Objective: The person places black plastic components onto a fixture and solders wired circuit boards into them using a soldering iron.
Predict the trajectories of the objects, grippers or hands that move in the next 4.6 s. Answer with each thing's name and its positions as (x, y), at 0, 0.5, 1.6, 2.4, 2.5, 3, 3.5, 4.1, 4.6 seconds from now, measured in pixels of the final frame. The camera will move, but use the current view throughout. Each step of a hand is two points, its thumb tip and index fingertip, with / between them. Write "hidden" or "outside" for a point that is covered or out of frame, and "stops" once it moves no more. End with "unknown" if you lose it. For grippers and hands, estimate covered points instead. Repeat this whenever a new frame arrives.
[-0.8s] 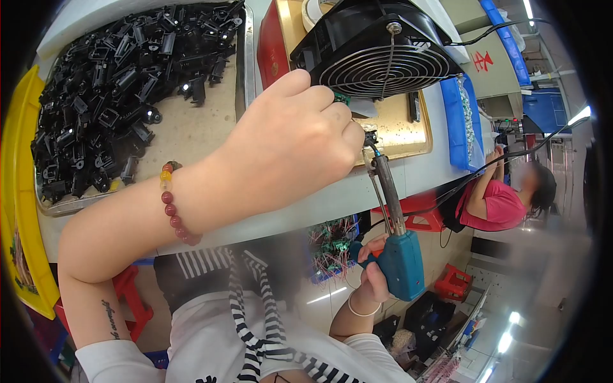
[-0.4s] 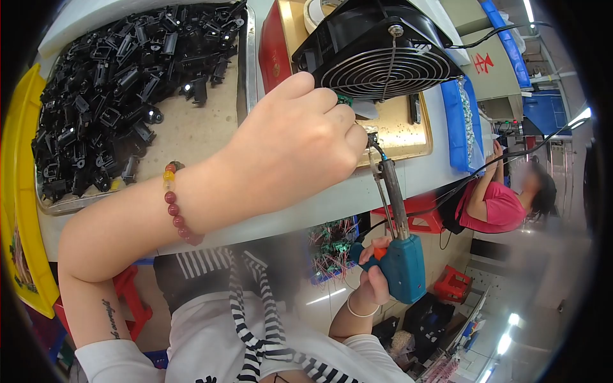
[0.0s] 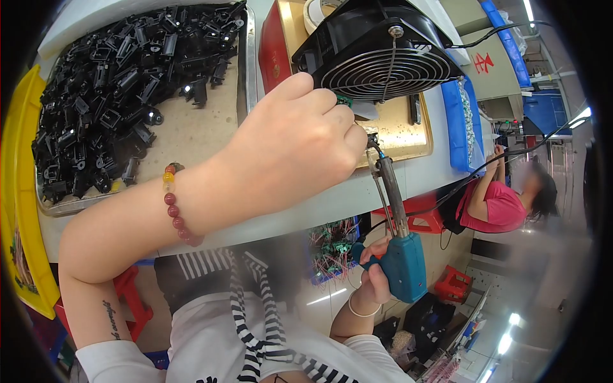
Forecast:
teal soldering iron gun: (402, 245) (400, 245) (396, 244) (406, 248) (407, 248) (410, 252) (414, 258) (404, 275) (405, 267)
black plastic component with wired circuit board: (372, 141) (371, 140) hidden (373, 140) (375, 140) (401, 141) (416, 159) hidden hidden
right hand: (370, 267)/(390, 242) (368, 268)/(386, 241) (366, 266)/(382, 237) (372, 269)/(389, 234) (373, 269)/(389, 233) (380, 274)/(398, 239) (389, 279)/(402, 247) (376, 288)/(392, 245) (367, 280)/(380, 235)

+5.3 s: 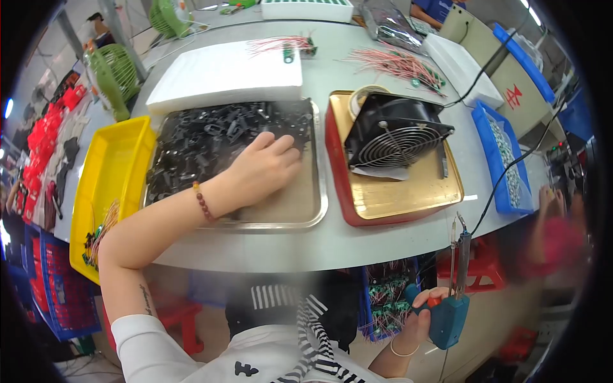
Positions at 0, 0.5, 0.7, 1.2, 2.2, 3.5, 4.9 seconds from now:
teal soldering iron gun: (452, 306) (457, 296) (457, 291) (454, 294) (452, 295) (459, 284) (453, 290)
black plastic component: hidden hidden hidden hidden (301, 189) (398, 196) (398, 196)
left hand: (286, 172)/(298, 163) (301, 196)/(305, 189) (297, 198)/(300, 188) (371, 203)/(379, 195) (307, 191)/(307, 178) (442, 262)/(462, 255) (288, 55)/(288, 53)
right hand: (425, 313)/(443, 290) (430, 303)/(450, 278) (430, 298)/(451, 275) (432, 294)/(444, 282) (429, 299)/(445, 283) (428, 298)/(433, 283) (433, 296)/(445, 277)

